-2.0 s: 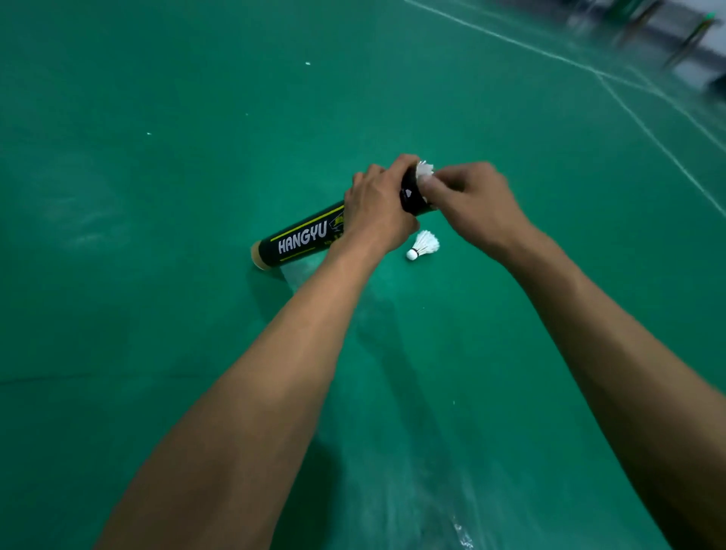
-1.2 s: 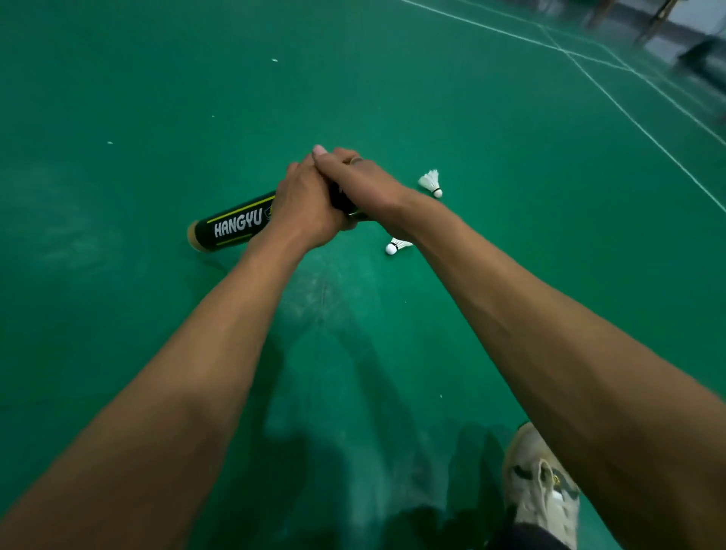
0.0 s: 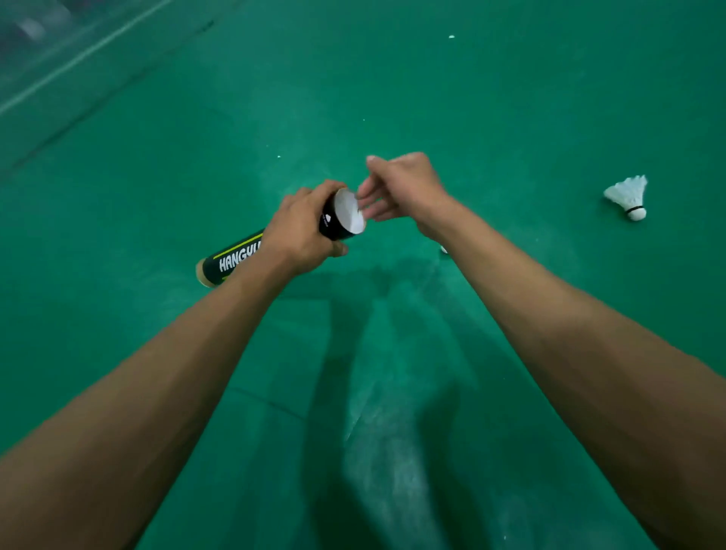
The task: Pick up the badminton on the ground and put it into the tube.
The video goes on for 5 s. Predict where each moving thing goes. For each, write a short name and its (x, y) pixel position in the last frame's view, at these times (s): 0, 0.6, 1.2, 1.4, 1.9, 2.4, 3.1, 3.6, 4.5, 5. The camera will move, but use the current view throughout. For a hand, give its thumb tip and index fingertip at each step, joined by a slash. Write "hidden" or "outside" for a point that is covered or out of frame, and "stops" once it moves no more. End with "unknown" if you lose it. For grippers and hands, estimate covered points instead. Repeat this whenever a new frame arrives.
black HANGYU shuttlecock tube with tan end: (278, 242) (367, 204) (366, 166) (378, 151) (371, 150) (362, 168) (347, 194) (419, 171) (445, 175) (471, 161)
white feather shuttlecock: (444, 249) (444, 249) (470, 116) (424, 139) hidden hidden hidden hidden hidden hidden
white feather shuttlecock: hidden (455, 233) (455, 233) (455, 233) (455, 233) (455, 233) (455, 178) (487, 136) hidden hidden
left hand: (348, 253)/(340, 193) (420, 240)/(435, 187) (417, 189)/(411, 130) (423, 150)/(419, 108) (414, 142)/(418, 109) (416, 186)/(415, 126) (397, 207)/(407, 161) (477, 176)/(489, 117) (504, 200)/(529, 140) (527, 191)/(555, 138)
right hand: (368, 166)/(361, 194) (514, 281)/(539, 262) (497, 104)/(498, 93) (423, 130)/(425, 120) (388, 138)/(412, 170) (478, 131)/(467, 150) (473, 181)/(473, 185) (518, 121)/(491, 166) (604, 159)/(585, 176) (604, 206)/(623, 185)

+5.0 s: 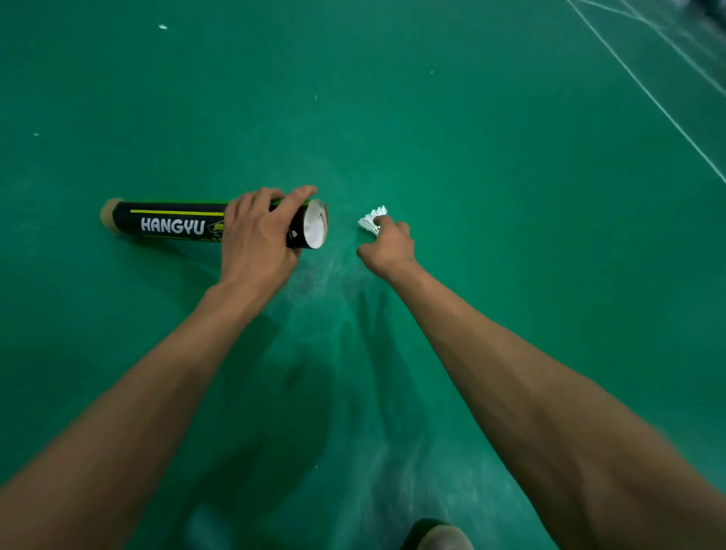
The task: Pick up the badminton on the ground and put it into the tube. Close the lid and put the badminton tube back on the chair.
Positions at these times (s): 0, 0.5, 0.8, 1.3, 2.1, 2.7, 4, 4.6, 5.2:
black HANGYU shuttlecock tube with tan end: (216, 222) (177, 146) (236, 172) (267, 208) (282, 198) (318, 183) (346, 157) outside hidden
white feather shuttlecock: (373, 221) (373, 221) (373, 221) (381, 200) (398, 153) (402, 146) (421, 115) hidden hidden
left hand: (293, 250)/(305, 191) (280, 186)/(287, 102) (334, 198)/(338, 128) (352, 221)/(352, 158) (366, 205)/(360, 150) (395, 195)/(388, 132) (416, 173)/(417, 105) outside unknown
right hand: (366, 252)/(375, 226) (317, 214)/(330, 197) (356, 228)/(354, 196) (373, 231)/(371, 198) (411, 134)/(405, 153) (444, 118)/(414, 166) (413, 95)/(397, 141) outside unknown

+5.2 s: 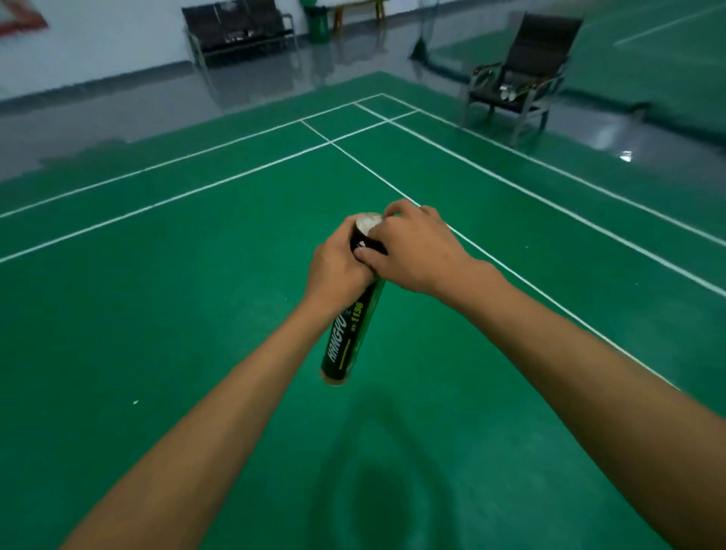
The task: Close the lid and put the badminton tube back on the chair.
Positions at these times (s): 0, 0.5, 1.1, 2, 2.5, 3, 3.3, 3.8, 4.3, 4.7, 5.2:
black HANGYU shuttlecock tube with tan end: (353, 304) (609, 131) (643, 56) (649, 3) (626, 6) outside (583, 0) outside outside outside (524, 3)
left hand: (374, 262)/(378, 226) outside outside outside outside outside outside outside outside outside outside
right hand: (358, 249)/(372, 247) (683, 51)/(699, 56) outside/(703, 8) outside outside outside outside outside outside outside outside

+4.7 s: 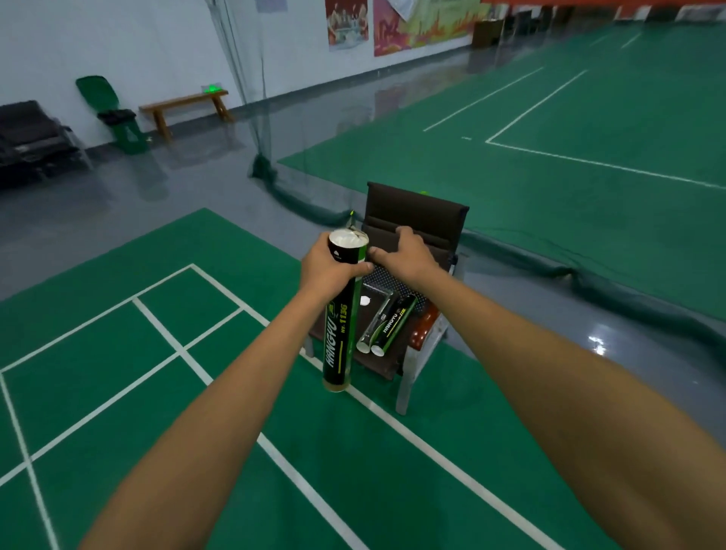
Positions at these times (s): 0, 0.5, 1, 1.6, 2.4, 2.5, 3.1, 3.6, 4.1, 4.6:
black HANGYU shuttlecock tube with tan end: (341, 315) (330, 257) (327, 262) (326, 290) (329, 304) (331, 292) (354, 203) (360, 148) (360, 138) (354, 144)
white round tube lid: (364, 301) (364, 301) (364, 301) (364, 301) (360, 289) (361, 274) (366, 183) (375, 125) (377, 115) (366, 112)
left hand: (374, 265)/(346, 241) (356, 231)/(340, 220) (350, 248)/(340, 241) (347, 283)/(340, 279) (351, 292)/(344, 291) (353, 281)/(346, 278) (367, 191)/(365, 182) (378, 131)/(369, 116) (380, 122)/(371, 102) (374, 121)/(362, 105)
right hand: (366, 248)/(396, 231) (355, 228)/(372, 219) (352, 242)/(357, 237) (352, 280)/(357, 278) (354, 288)/(363, 287) (355, 270)/(363, 272) (359, 180)/(365, 179) (373, 120)/(373, 119) (372, 109)/(369, 118) (375, 115)/(363, 126)

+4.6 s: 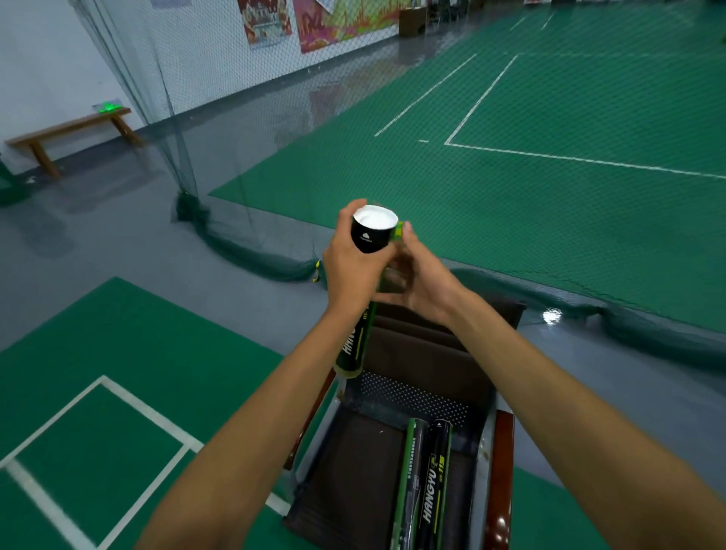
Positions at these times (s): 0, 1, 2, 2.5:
black HANGYU shuttlecock tube with tan end: (361, 297) (376, 348) (386, 465) (391, 464)
white round tube lid: (375, 217) (383, 257) hidden hidden
left hand: (401, 241)/(367, 205) (375, 317)/(363, 317) (381, 454)/(378, 447) (389, 464)/(390, 463)
right hand: (401, 227)/(372, 247) (366, 322)/(374, 325) (378, 436)/(395, 449) (387, 450)/(401, 455)

